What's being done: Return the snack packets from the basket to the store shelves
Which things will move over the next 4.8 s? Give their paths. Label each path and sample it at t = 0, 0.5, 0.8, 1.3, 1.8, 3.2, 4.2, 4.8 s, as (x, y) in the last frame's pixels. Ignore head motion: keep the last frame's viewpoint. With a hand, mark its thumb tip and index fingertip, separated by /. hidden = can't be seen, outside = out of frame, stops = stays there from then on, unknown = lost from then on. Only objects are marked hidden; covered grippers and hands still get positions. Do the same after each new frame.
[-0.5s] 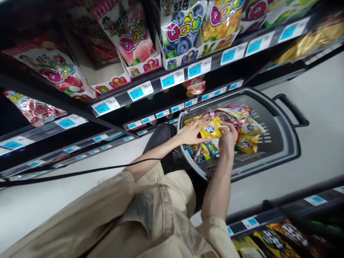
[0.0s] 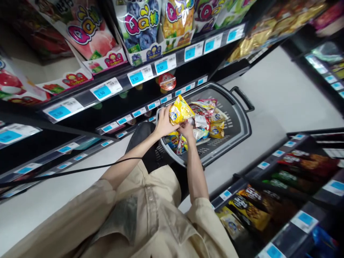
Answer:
yellow snack packet: (180, 111) (180, 112) (181, 118) (177, 120) (177, 122) (170, 125) (172, 122) (166, 136)
yellow snack packet: hidden hidden (201, 112) (192, 111) (185, 113) (177, 118) hidden (174, 130)
left hand: (177, 124)/(172, 104) (176, 125)/(174, 105) (173, 128)/(179, 110) (171, 129)/(178, 112) (172, 128)/(177, 113) (174, 117)/(167, 104) (168, 116)/(167, 115) (167, 125)/(166, 124)
right hand: (177, 124)/(178, 125) (177, 125)/(178, 118) (208, 117)/(215, 114) (194, 120)/(193, 117) (184, 119)/(195, 109) (182, 126)/(181, 119) unknown

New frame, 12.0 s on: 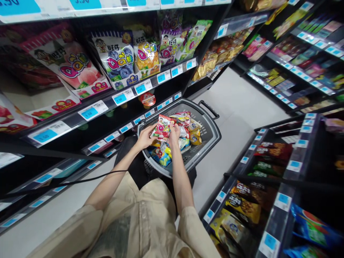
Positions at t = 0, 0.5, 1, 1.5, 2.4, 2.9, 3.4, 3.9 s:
red and white QQ candy packet: (162, 128) (164, 128) (176, 132) (171, 136) (147, 132) (145, 139) (135, 154) outside
left hand: (157, 137)/(158, 123) (156, 136)/(156, 123) (158, 137)/(156, 130) (156, 132)/(157, 131) (144, 131)/(146, 130) (136, 139)/(137, 140) (138, 154)/(136, 152) outside
right hand: (171, 123)/(172, 127) (173, 122)/(173, 127) (179, 124)/(178, 129) (174, 123)/(168, 125) (151, 133)/(155, 127) (148, 145)/(149, 136) (140, 150)/(140, 146) (138, 144)/(137, 140)

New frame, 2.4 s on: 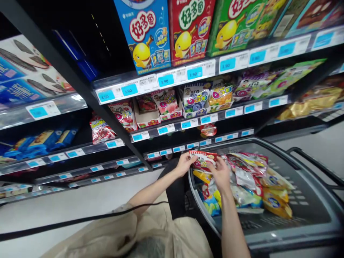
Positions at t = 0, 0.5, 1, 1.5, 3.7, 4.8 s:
red and white QQ candy packet: (203, 160) (199, 166) (185, 176) (105, 154) (105, 131) (101, 128)
left hand: (198, 157)/(199, 158) (190, 162)/(188, 163) (186, 178)/(184, 175) (106, 155)/(103, 152) (123, 128)/(125, 107) (118, 127)/(124, 123)
right hand: (205, 162)/(210, 157) (199, 173)/(202, 165) (190, 175)/(189, 171) (189, 168)/(187, 163) (190, 164)/(189, 159) (190, 163)/(189, 159)

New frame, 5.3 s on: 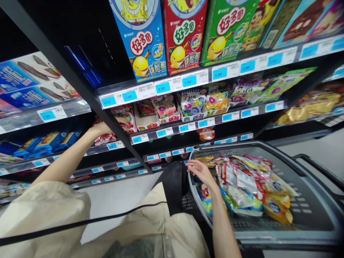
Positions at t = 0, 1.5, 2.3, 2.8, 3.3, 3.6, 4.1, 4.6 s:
right hand: (188, 166)/(188, 162) (189, 168)/(187, 163) (194, 163)/(194, 162) (216, 177)/(214, 174) (213, 181)/(212, 175) (218, 179)/(217, 174) (221, 174)/(221, 169) (230, 172)/(231, 174)

